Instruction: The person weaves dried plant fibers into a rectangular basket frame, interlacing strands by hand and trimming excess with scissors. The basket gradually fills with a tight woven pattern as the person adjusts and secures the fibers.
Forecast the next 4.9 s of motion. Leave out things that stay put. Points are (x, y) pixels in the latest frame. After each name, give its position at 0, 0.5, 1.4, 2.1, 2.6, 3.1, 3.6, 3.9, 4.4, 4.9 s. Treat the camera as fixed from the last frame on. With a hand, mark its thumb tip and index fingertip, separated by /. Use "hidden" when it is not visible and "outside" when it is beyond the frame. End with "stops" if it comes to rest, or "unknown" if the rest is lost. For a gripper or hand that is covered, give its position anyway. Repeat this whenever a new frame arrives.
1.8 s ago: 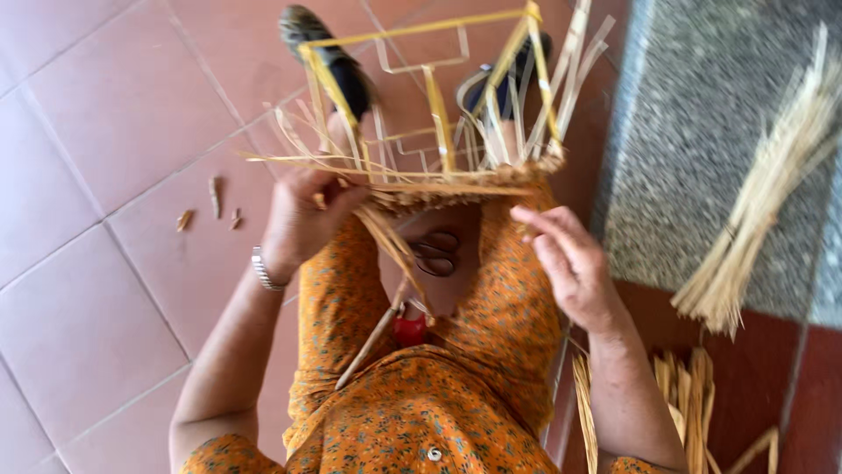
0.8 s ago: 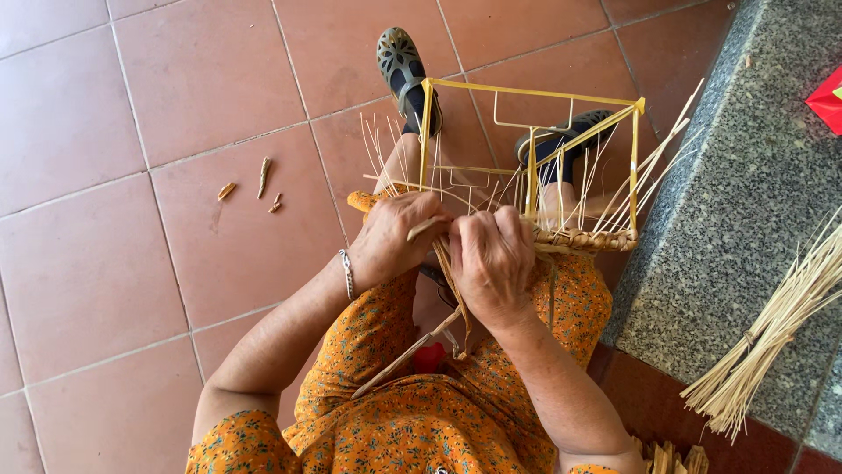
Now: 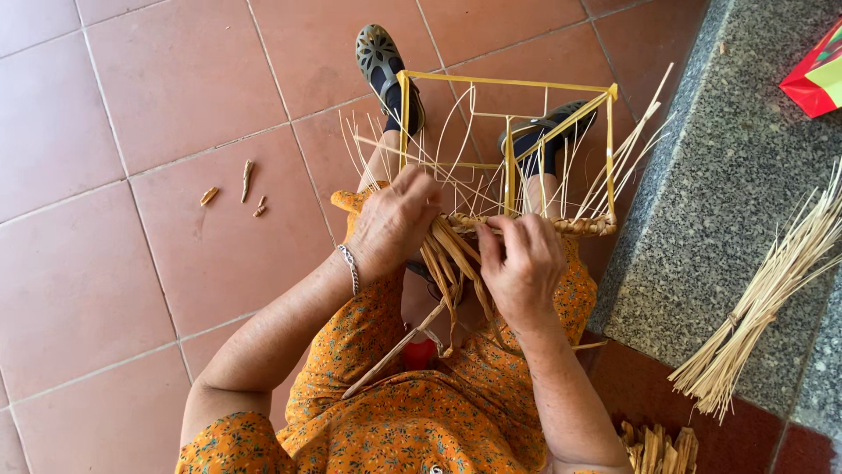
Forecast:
left hand: (435, 208)/(432, 197) (438, 217)/(450, 206) (445, 204)/(442, 186) (440, 212)/(440, 195) (451, 211)/(454, 201) (443, 218)/(462, 202) (453, 239)/(451, 220) (451, 226)/(449, 197) (452, 204)/(440, 195) (461, 206)/(450, 194)
right hand: (477, 225)/(494, 223) (464, 212)/(472, 183) (484, 207)/(489, 200) (474, 202)/(528, 162) (473, 238)/(498, 231) (472, 267)/(472, 246) (480, 211)/(492, 209) (486, 210)/(490, 201) (464, 228)/(481, 234) (470, 242)/(493, 234)

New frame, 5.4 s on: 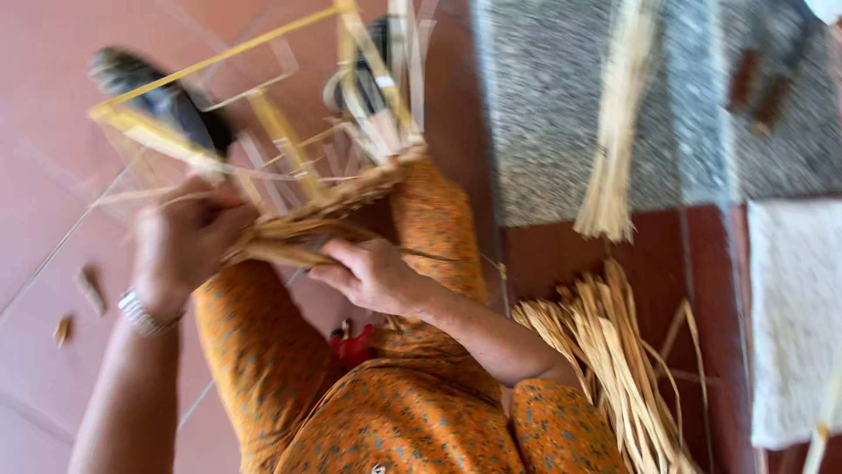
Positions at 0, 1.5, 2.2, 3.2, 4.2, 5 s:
loose bundle of thin pale reeds: (618, 118) (593, 121) (527, 140) (516, 151) (538, 154) (515, 159)
single thin pale reed: hidden hidden hidden hidden (485, 158) (507, 221)
left hand: (248, 212)/(244, 207) (460, 234)/(467, 222) (508, 184)/(508, 184) (505, 184)/(507, 182) (444, 117)/(439, 118) (487, 173)/(482, 171)
right hand: (315, 274)/(323, 261) (582, 194)/(576, 191) (525, 227)/(533, 218) (527, 238)/(524, 229) (537, 226)/(540, 221) (519, 225)/(516, 216)

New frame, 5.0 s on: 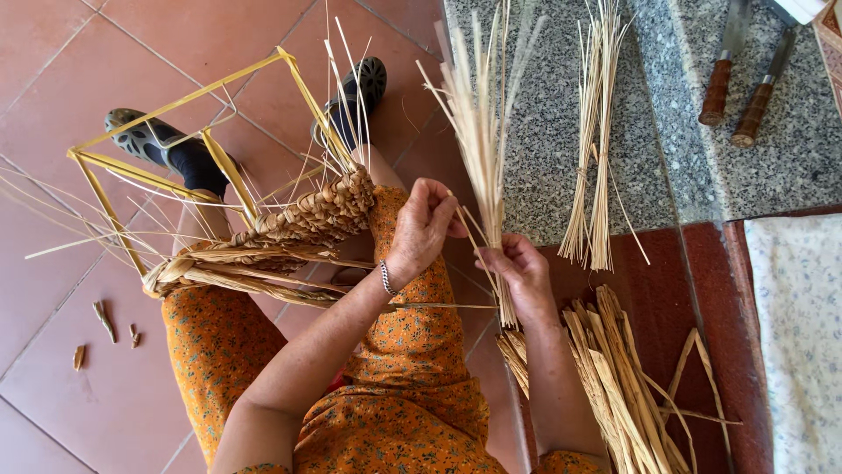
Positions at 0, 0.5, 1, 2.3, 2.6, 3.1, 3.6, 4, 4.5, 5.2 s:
yellow wire basket frame with woven base: (230, 198) (230, 198) (230, 198) (230, 198) (230, 198) (219, 157) (198, 156) (200, 155) (226, 151) (200, 153)
loose bundle of thin pale reeds: (488, 184) (466, 177) (463, 178) (521, 157) stops
single thin pale reed: (476, 248) hidden hidden (322, 249) (295, 301) outside (13, 146) outside (52, 151) (81, 110)
left hand: (453, 199)/(448, 197) (464, 204)/(456, 197) (451, 190)/(449, 171) (260, 225)/(238, 210) (284, 292)/(268, 277) (101, 269)/(95, 271) (113, 175)/(109, 172) (207, 235)/(189, 218) (247, 233)/(233, 210) (254, 231)/(249, 195)
right hand: (492, 251)/(492, 243) (486, 259)/(495, 246) (487, 265)/(496, 251) (418, 266)/(411, 257) (313, 289)/(303, 285) (265, 258)/(263, 235) (273, 202)/(272, 193) (269, 200)/(276, 191) (269, 239)/(286, 215) (241, 173)/(229, 165)

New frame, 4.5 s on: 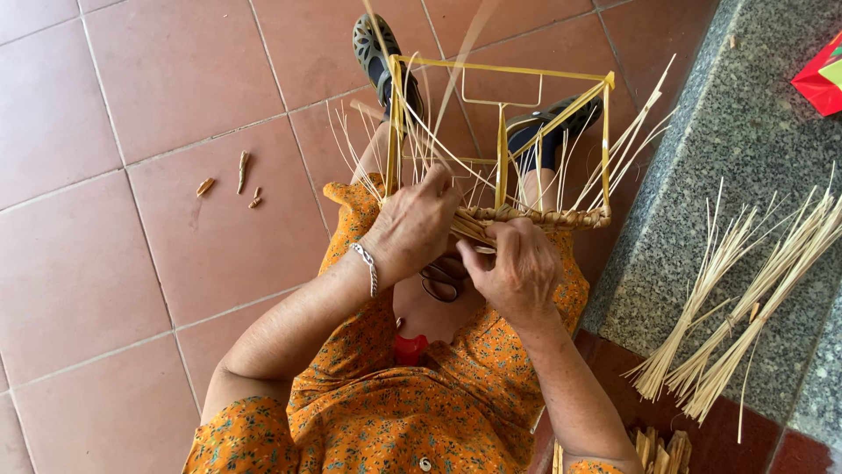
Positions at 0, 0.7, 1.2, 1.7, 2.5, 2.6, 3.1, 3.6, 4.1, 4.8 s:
single thin pale reed: (395, 86) (466, 75) stops
left hand: (445, 220)/(451, 196) (466, 230)/(484, 200) (477, 212)/(478, 192) (477, 196)/(468, 190) (477, 198)/(466, 190) (477, 198)/(469, 190) (466, 182)/(451, 162) (497, 200)/(484, 206) (486, 187)/(484, 172) (488, 209)/(493, 188)
right hand: (463, 239)/(495, 232) (507, 187)/(510, 179) (519, 207)/(520, 202) (493, 219)/(511, 227) (489, 270)/(499, 240) (506, 267)/(508, 245) (531, 212)/(543, 207) (554, 171)/(566, 174) (555, 172)/(546, 168) (511, 180)/(508, 162)

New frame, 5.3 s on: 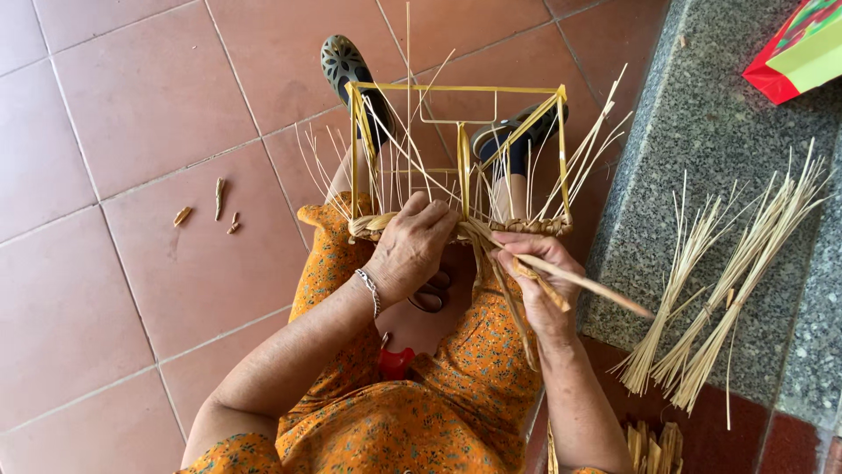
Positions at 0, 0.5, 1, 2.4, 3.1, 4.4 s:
left hand: (446, 230)/(456, 215) (458, 176)/(451, 160) (448, 178)/(440, 117) (469, 91)/(470, 89) (486, 95)/(477, 93) (363, 121)/(374, 138)
right hand: (511, 252)/(508, 249) (509, 284)/(514, 283) (477, 303)/(489, 298) (580, 82)/(570, 88) (556, 103)/(570, 73) (568, 155)/(578, 162)

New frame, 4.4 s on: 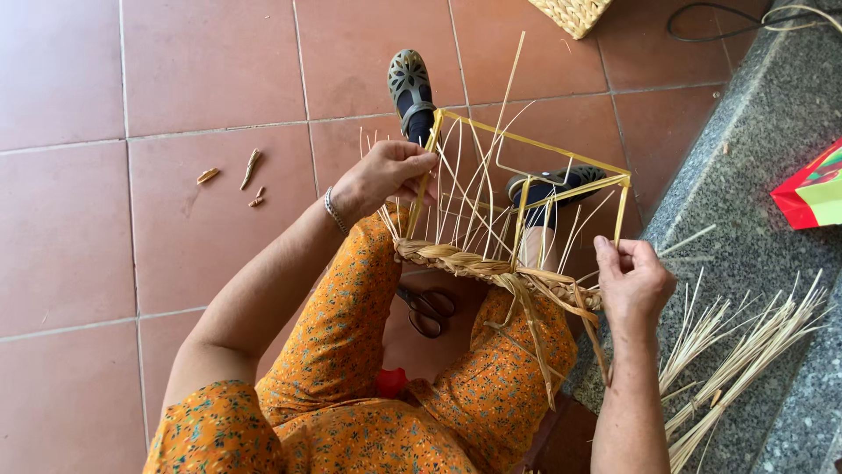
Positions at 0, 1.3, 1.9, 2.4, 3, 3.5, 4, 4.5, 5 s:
yellow wire basket frame with woven base: (513, 217) (413, 216) (413, 216) (419, 217) (420, 220) (418, 223) (415, 221) stops
left hand: (430, 154)/(434, 172) (324, 267)/(326, 265) (347, 249)/(349, 242) (368, 264)/(356, 265) (398, 272)/(386, 268) (399, 259)/(386, 271) (452, 293)/(447, 294) (447, 303)/(435, 306) (323, 184)/(320, 196)
right hand: (608, 238)/(615, 247) (464, 300)/(467, 302) (469, 304)/(469, 304) (469, 305)/(469, 305) (465, 305)/(464, 304) (456, 306)/(457, 305) (444, 311)/(449, 309) stops

